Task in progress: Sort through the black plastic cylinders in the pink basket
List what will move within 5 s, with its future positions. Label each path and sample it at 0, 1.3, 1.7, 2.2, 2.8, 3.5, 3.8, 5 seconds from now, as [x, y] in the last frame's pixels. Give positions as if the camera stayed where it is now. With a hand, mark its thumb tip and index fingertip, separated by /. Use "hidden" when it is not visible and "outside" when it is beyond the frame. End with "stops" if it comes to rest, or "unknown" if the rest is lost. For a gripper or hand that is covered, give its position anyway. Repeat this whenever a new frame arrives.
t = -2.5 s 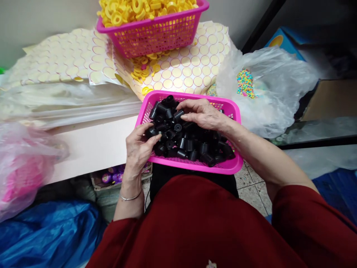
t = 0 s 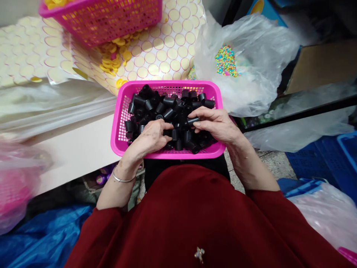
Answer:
black plastic cylinder: [193, 121] [177, 131] [175, 131] [174, 126] [192, 69] hidden hidden hidden
black plastic cylinder: [168, 133] [165, 120] [167, 120] [165, 135] [146, 127] [149, 133] [139, 131] [182, 132]
black plastic cylinder: hidden hidden hidden hidden hidden hidden [194, 107] [199, 118]
left hand: [170, 137]/[176, 130] [170, 124]/[166, 120] [173, 124]/[168, 118] [181, 135]/[177, 127] [150, 125]/[149, 118] [140, 107]/[161, 119] [147, 117]/[145, 118] [193, 142]/[183, 121]
right hand: [193, 124]/[189, 118] [181, 135]/[174, 126] [179, 136]/[172, 125] [181, 133]/[171, 113] [188, 71]/[187, 71] [158, 137]/[152, 130] [186, 113]/[187, 110] [203, 125]/[189, 99]

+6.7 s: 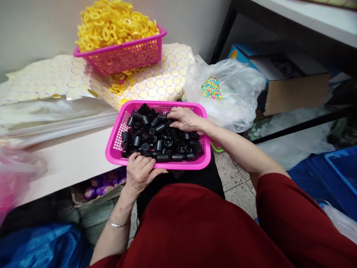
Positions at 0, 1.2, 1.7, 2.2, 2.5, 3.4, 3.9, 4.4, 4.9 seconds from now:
black plastic cylinder: hidden [184, 135] [179, 138] [173, 126] [178, 97] [180, 102] stops
left hand: [163, 167]/[158, 162] [174, 141]/[172, 133] [174, 146]/[176, 136] [168, 144]/[164, 120] [157, 140]/[158, 133] [179, 153]/[180, 142] [153, 142]/[145, 134] [155, 142]/[148, 135] [153, 144]/[146, 135]
right hand: [172, 123]/[169, 122] [185, 144]/[185, 128] [174, 148]/[171, 138] [170, 130]/[168, 123] [178, 97]/[177, 94] [177, 151]/[180, 143] [180, 125]/[180, 127] [177, 146]/[174, 147] [174, 130]/[174, 124]

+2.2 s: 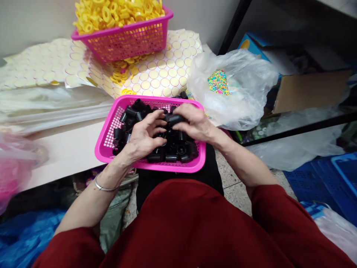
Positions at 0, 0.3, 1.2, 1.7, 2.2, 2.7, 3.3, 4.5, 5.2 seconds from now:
black plastic cylinder: [175, 119] [182, 88] [184, 93] stops
black plastic cylinder: hidden hidden hidden [144, 127] [146, 128] [145, 129] [144, 132] [148, 135] [150, 131]
left hand: [169, 138]/[166, 112] [158, 133]/[159, 126] [181, 147]/[181, 136] [153, 134]/[146, 126] [156, 135]/[148, 127] [153, 137]/[146, 128] [152, 139]/[146, 129] [157, 142]/[149, 131] [158, 139]/[152, 128]
right hand: [172, 123]/[170, 115] [182, 88]/[181, 85] [178, 145]/[181, 137] [182, 118]/[183, 120] [179, 140]/[175, 141] [176, 123]/[176, 117] [169, 142]/[168, 142] [178, 141]/[177, 142] [176, 146]/[171, 142]

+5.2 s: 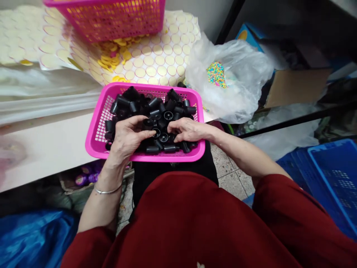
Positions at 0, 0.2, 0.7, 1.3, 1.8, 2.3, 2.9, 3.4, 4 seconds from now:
black plastic cylinder: [148, 124] [152, 128] [161, 130] [150, 136] [133, 133] [139, 132] [153, 133] [160, 139] hidden
black plastic cylinder: hidden [173, 132] [175, 128] [183, 112] [201, 106] hidden hidden [195, 133] [199, 117]
black plastic cylinder: hidden hidden hidden hidden hidden hidden [177, 131] [172, 130] [165, 131]
left hand: [158, 132]/[150, 120] [161, 136]/[154, 123] [169, 139]/[166, 125] [160, 142]/[157, 129] [140, 142]/[139, 130] [141, 143]/[147, 131] [169, 137]/[165, 131] [168, 127]/[170, 126] [165, 130]/[163, 123]
right hand: [175, 139]/[169, 135] [177, 135]/[170, 127] [178, 137]/[172, 125] [186, 111]/[184, 105] [190, 113]/[192, 110] [197, 137]/[191, 138] [182, 134]/[177, 129] [177, 147]/[173, 123] [190, 122]/[191, 118]

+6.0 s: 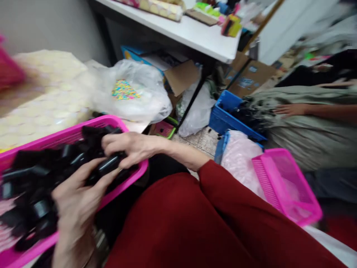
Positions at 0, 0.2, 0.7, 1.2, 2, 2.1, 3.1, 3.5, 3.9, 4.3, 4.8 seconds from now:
black plastic cylinder: hidden [124, 149] [123, 144] [122, 139] hidden hidden hidden hidden hidden hidden hidden
black plastic cylinder: [108, 165] [110, 165] [109, 163] [80, 178] hidden hidden hidden hidden hidden hidden hidden
black plastic cylinder: hidden hidden hidden hidden hidden [89, 178] [74, 174] [75, 181] hidden hidden hidden
black plastic cylinder: hidden hidden hidden hidden hidden [113, 156] [105, 141] hidden hidden hidden hidden
left hand: [116, 168]/[105, 160] [118, 168]/[108, 159] [112, 166]/[102, 159] [97, 171]/[89, 166] [110, 175]/[106, 170] [103, 172]/[98, 166] [65, 175]/[72, 168] [86, 182]/[82, 172] outside [28, 181]/[32, 178] [56, 186]/[61, 183]
right hand: [119, 167]/[114, 161] [120, 158]/[112, 143] [121, 137]/[118, 139] [115, 146]/[117, 137] [121, 154]/[119, 157] [114, 158]/[109, 156] [104, 133]/[107, 135] [105, 137]/[94, 134] [103, 147]/[100, 148] [77, 154]/[70, 159] [89, 161]/[85, 151]

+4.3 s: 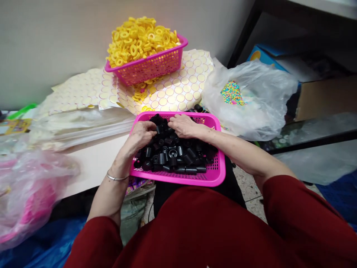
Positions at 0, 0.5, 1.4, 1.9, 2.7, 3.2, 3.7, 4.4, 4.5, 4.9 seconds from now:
black plastic cylinder: hidden hidden hidden hidden hidden hidden hidden [149, 140] [148, 131] [197, 82]
left hand: [155, 132]/[156, 131] [159, 141]/[161, 141] [146, 138]/[146, 138] [151, 135]/[145, 127] [136, 158]/[146, 153] [137, 153]/[143, 149] [140, 149]/[140, 143] [156, 149]/[146, 134] [155, 147]/[147, 134] unknown
right hand: [178, 129]/[172, 129] [190, 143]/[190, 133] [200, 165]/[193, 162] [168, 126]/[164, 127] [157, 139]/[156, 140] [152, 142]/[152, 144] [152, 138]/[147, 132] [148, 141]/[145, 135] [148, 131]/[146, 127] [199, 76]/[197, 77]

